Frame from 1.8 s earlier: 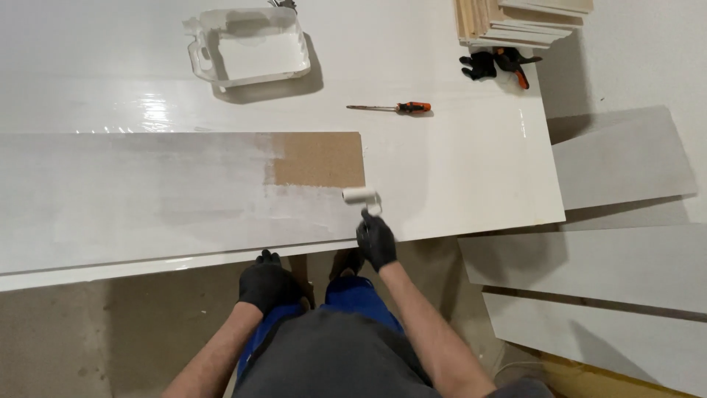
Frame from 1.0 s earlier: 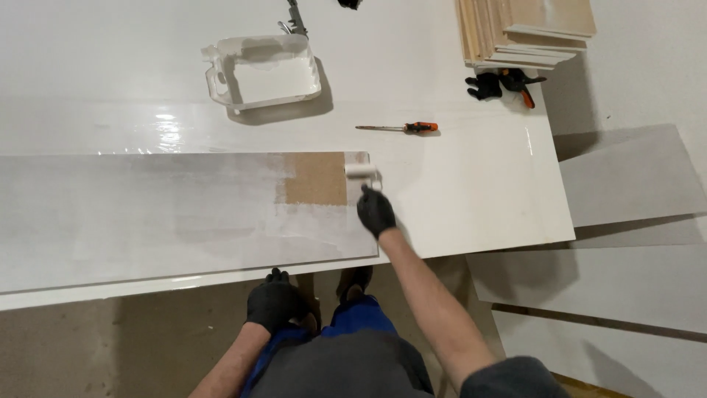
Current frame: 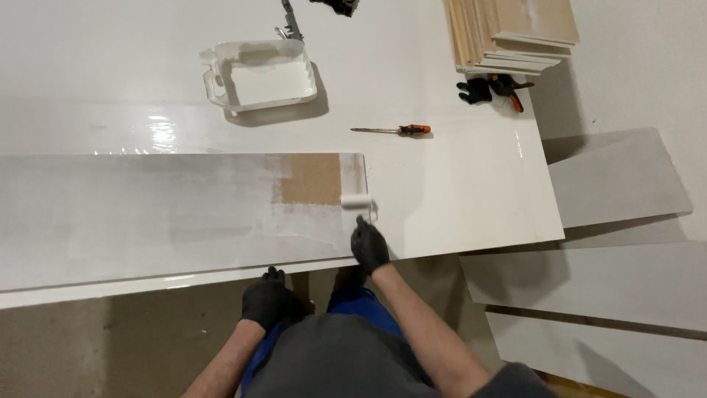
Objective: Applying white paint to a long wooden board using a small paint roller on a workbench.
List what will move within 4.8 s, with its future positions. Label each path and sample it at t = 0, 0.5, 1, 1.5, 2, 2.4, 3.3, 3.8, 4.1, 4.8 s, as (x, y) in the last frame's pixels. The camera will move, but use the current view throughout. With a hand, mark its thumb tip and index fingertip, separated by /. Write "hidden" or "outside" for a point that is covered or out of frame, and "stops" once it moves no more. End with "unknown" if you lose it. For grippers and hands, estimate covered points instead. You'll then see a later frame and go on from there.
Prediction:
small white paint roller: (357, 203) (372, 244) (276, 240) (304, 246) (367, 241) (287, 225) (268, 64) (277, 72) (348, 184) (362, 200)
left hand: (288, 298)/(282, 272) (295, 302)/(283, 271) (300, 288)/(286, 271) (313, 310)/(290, 301) (278, 282)/(247, 281) (288, 270)/(250, 274) (295, 269)/(250, 274) (296, 270)/(252, 276) (295, 268)/(248, 274) (295, 265)/(250, 272)
right hand: (354, 227)/(356, 222) (394, 271)/(392, 260) (316, 250)/(300, 242) (343, 249)/(322, 246) (400, 237)/(381, 234) (319, 220)/(307, 219) (289, 86)/(283, 77) (303, 89)/(296, 82) (379, 184)/(367, 180) (401, 205)/(383, 199)

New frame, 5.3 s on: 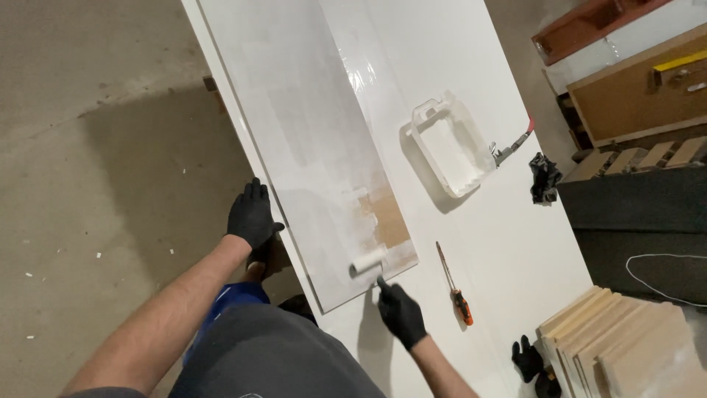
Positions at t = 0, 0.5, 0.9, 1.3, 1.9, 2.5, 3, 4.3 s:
small white paint roller: (370, 262) (359, 209) (352, 215) (366, 291) (346, 283) (338, 297) (319, 248) (318, 200)
left hand: (283, 228)/(264, 186) (285, 229)/(266, 188) (284, 230)/(265, 189) (284, 228)/(266, 186) (284, 229)/(265, 189) (285, 230)/(263, 190) (275, 225)/(256, 193) (204, 269)/(181, 251)
right hand: (382, 301)/(381, 279) (389, 244)/(382, 234) (372, 258)/(373, 241) (377, 321)/(372, 304) (354, 317)/(353, 294) (350, 344)/(349, 323) (326, 290)/(323, 272) (338, 231)/(330, 215)

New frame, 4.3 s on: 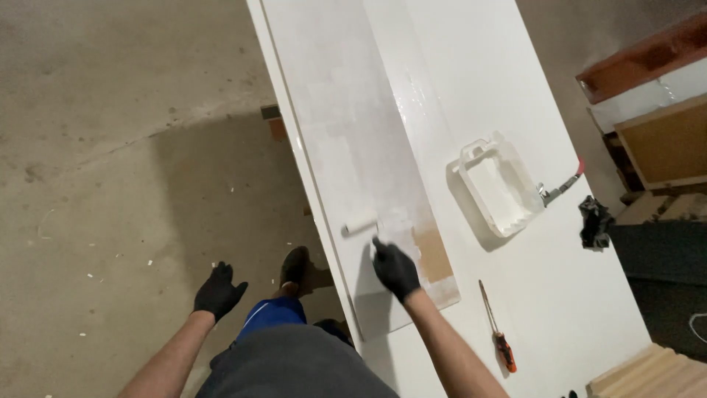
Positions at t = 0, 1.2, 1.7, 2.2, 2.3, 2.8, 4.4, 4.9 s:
small white paint roller: (362, 224) (387, 204) (440, 297) (510, 173) (507, 167) (493, 164) (441, 274) (511, 209)
left hand: (249, 283)/(229, 264) (273, 276)/(255, 258) (278, 281)/(271, 259) (317, 228)/(313, 229) (312, 224)/(306, 226) (311, 218)/(307, 217) (328, 215)/(307, 202) (320, 216)/(307, 214)
right hand: (380, 256)/(373, 240) (386, 228)/(383, 212) (451, 331)/(451, 314) (500, 191)/(496, 187) (498, 181)/(492, 178) (489, 176)/(491, 175) (436, 304)/(443, 289) (505, 240)/(513, 227)

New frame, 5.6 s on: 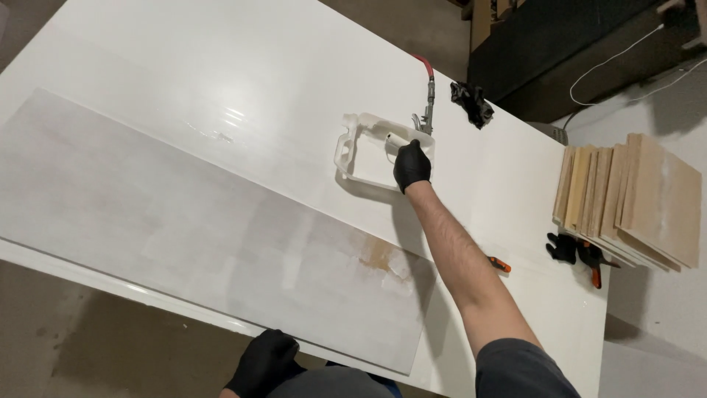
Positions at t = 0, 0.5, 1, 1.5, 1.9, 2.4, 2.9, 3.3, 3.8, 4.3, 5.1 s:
small white paint roller: (397, 145) (393, 156) (422, 251) (396, 263) (396, 257) (416, 263) (414, 258) (391, 248) (448, 270) (445, 285) (418, 320)
left hand: (297, 367)/(285, 364) (294, 364)/(284, 367) (301, 347)/(300, 354) (307, 345)/(304, 348) (308, 346)/(305, 349) (308, 346)/(305, 349) (307, 347)/(305, 347) (305, 348)/(302, 346) (305, 348)/(302, 348) (301, 348)/(298, 348) (295, 361)/(286, 367)
right hand: (413, 142)/(404, 157) (410, 166)/(404, 164) (451, 275)/(444, 258) (423, 279)/(412, 270) (421, 275)/(410, 264) (441, 278)/(429, 268) (436, 271)/(425, 263) (415, 258)/(406, 249) (471, 284)/(461, 275) (462, 313)/(458, 297) (414, 344)/(414, 330)

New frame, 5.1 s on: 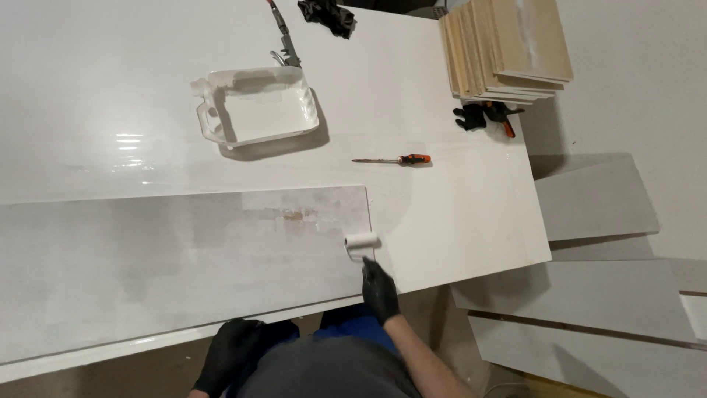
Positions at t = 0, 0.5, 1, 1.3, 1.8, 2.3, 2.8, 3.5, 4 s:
small white paint roller: (361, 243) (361, 241) (352, 243) (347, 192) (345, 204) (357, 193) (370, 247) (357, 226) (338, 220)
left hand: (264, 333)/(259, 342) (256, 335)/(259, 324) (256, 339)/(253, 322) (261, 333)/(258, 338) (258, 342)/(259, 331) (257, 338)/(258, 327) (264, 327)/(253, 340) (270, 312)/(265, 315) (270, 315)/(263, 323)
right hand: (365, 265)/(362, 254) (363, 263)/(362, 252) (356, 264)/(354, 255) (349, 217)/(347, 211) (347, 230)/(345, 222) (361, 221)/(359, 212) (392, 267)/(384, 256) (377, 229)/(370, 226) (360, 224)/(356, 222)

